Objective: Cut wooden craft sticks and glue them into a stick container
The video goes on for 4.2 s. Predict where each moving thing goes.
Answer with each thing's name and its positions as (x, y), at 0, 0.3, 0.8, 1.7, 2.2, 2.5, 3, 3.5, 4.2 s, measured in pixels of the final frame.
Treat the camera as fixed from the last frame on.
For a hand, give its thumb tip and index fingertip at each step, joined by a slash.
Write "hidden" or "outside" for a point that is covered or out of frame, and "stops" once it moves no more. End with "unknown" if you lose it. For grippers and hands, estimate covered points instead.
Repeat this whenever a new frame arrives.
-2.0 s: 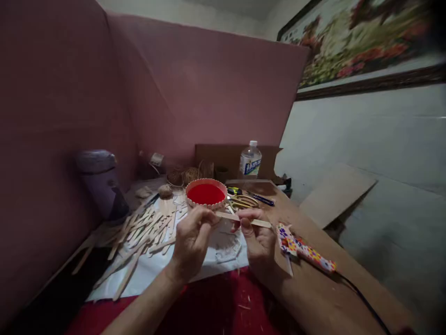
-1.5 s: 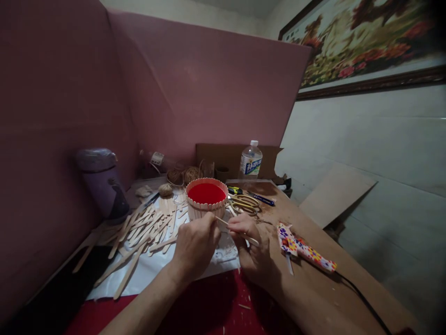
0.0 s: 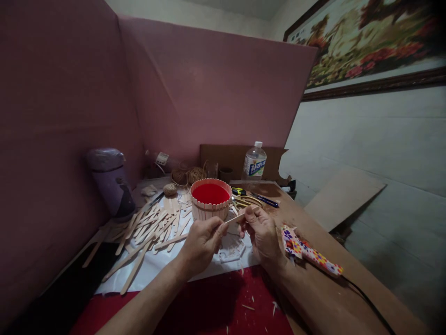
wooden craft stick: (237, 218) (239, 218) (237, 218) (229, 218) (227, 220) (226, 218) (227, 220) (225, 215) (227, 220)
left hand: (228, 223)/(223, 241) (231, 224)/(225, 240) (229, 223)/(225, 234) (226, 222)/(223, 234) (224, 223)/(222, 233) (225, 221)/(223, 232) (227, 221)/(222, 233) (222, 215)/(216, 229) (223, 226)/(220, 237)
right hand: (245, 208)/(243, 218) (240, 211)/(242, 217) (234, 217)/(236, 215) (228, 221)/(228, 229) (229, 220)/(230, 229) (228, 222)/(225, 226) (235, 221)/(230, 224) (226, 244)/(225, 251) (229, 224)/(232, 229)

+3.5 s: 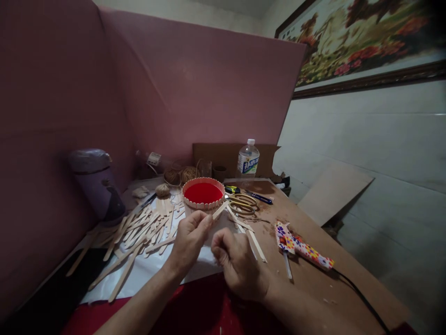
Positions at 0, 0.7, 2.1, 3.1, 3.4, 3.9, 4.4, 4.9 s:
wooden craft stick: (217, 214) (219, 219) (220, 217) (227, 221) (226, 221) (223, 224) (221, 225) (219, 223)
left hand: (214, 215)/(208, 230) (216, 226)/(213, 237) (218, 222)/(215, 235) (224, 222)/(217, 237) (218, 223)/(214, 239) (224, 225)/(219, 239) (225, 228)/(217, 236) (224, 223)/(219, 234)
right hand: (218, 244)/(217, 252) (221, 223)/(225, 229) (224, 221)/(223, 227) (221, 219)/(221, 225) (243, 203)/(243, 212) (229, 215)/(234, 219) (225, 219)/(220, 216) (224, 224)/(220, 214)

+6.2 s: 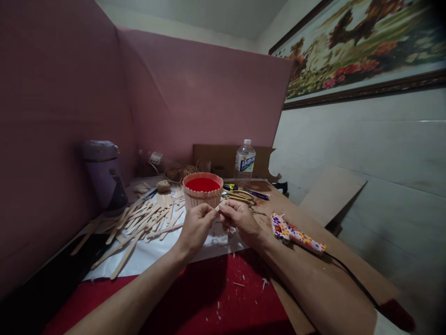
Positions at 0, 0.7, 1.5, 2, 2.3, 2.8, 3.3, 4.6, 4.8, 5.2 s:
wooden craft stick: (217, 207) (185, 177) (166, 192) (163, 190) (162, 190) hidden hidden hidden hidden hidden
wooden craft stick: hidden hidden hidden hidden (231, 209) (230, 210) (236, 202) (232, 195) (226, 192) (214, 204)
red container clad in craft sticks: (203, 194) (203, 194) (203, 194) (203, 194) (203, 194) (203, 194) (203, 194) (195, 196) (196, 196) (192, 194)
left hand: (222, 208)/(216, 218) (182, 183)/(185, 193) (166, 197)/(167, 201) (163, 200)/(163, 199) (162, 204)/(163, 202) (167, 199)/(163, 206) (179, 187)/(180, 182) (201, 197)/(202, 192) (203, 195)/(203, 190) (213, 194)/(206, 210)
right hand: (220, 205)/(223, 214) (237, 194)/(236, 206) (242, 194)/(240, 197) (236, 204)/(234, 206) (240, 217)/(234, 214) (232, 200)/(233, 210) (234, 197)/(234, 203) (236, 202)/(232, 207) (229, 197)/(227, 203) (221, 213)/(219, 215)

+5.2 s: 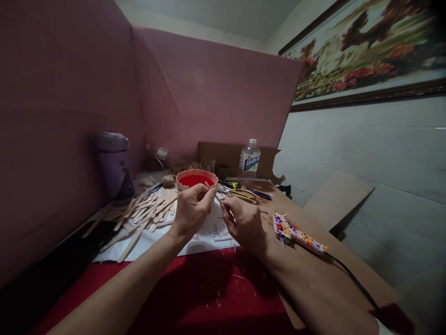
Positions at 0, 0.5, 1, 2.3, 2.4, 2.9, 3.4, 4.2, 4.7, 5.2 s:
wooden craft stick: (218, 197) (218, 195) (225, 194) (229, 223) (228, 222) (216, 200) (212, 196) stops
left hand: (218, 188)/(211, 203) (213, 188)/(212, 203) (223, 194)/(219, 212) (227, 200)/(222, 211) (226, 199)/(222, 210) (213, 188)/(211, 199) (208, 179)/(205, 188) (204, 179)/(203, 188) (206, 180)/(204, 190) (198, 175)/(200, 187)
right hand: (225, 207)/(222, 209) (228, 207)/(224, 208) (230, 197)/(228, 198) (224, 204)/(225, 211) (224, 203)/(223, 210) (217, 205)/(220, 212) (228, 196)/(223, 201) (222, 206)/(220, 210) (223, 207)/(217, 207) (229, 198)/(229, 204)

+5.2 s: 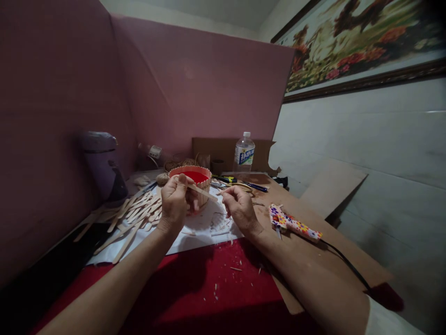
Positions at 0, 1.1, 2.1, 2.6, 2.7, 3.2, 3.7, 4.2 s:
left hand: (188, 171)/(192, 183) (193, 172)/(197, 186) (198, 178)/(200, 189) (196, 176)/(198, 190) stops
right hand: (223, 192)/(223, 198) (212, 201)/(210, 207) (215, 207)/(215, 213) (212, 202)/(214, 209) (211, 204)/(215, 211) (211, 204)/(215, 206) stops

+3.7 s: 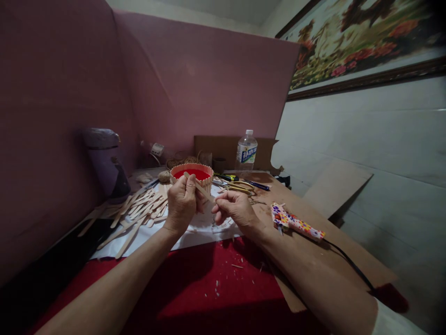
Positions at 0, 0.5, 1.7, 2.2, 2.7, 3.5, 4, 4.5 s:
wooden craft stick: (204, 193) (204, 193) (195, 185) (209, 199) (214, 199) stops
left hand: (196, 175)/(198, 188) (198, 176)/(199, 190) (189, 170)/(190, 181) (210, 181)/(211, 194) (219, 197)/(213, 202) (218, 195)/(213, 203) (223, 202)/(221, 207) (220, 205)/(222, 207)
right hand: (215, 201)/(217, 202) (213, 203)/(216, 202) (225, 189)/(227, 194) (211, 200)/(214, 207) (215, 198)/(219, 206) (217, 197)/(218, 205) (219, 200)/(217, 204) (232, 186)/(231, 191)

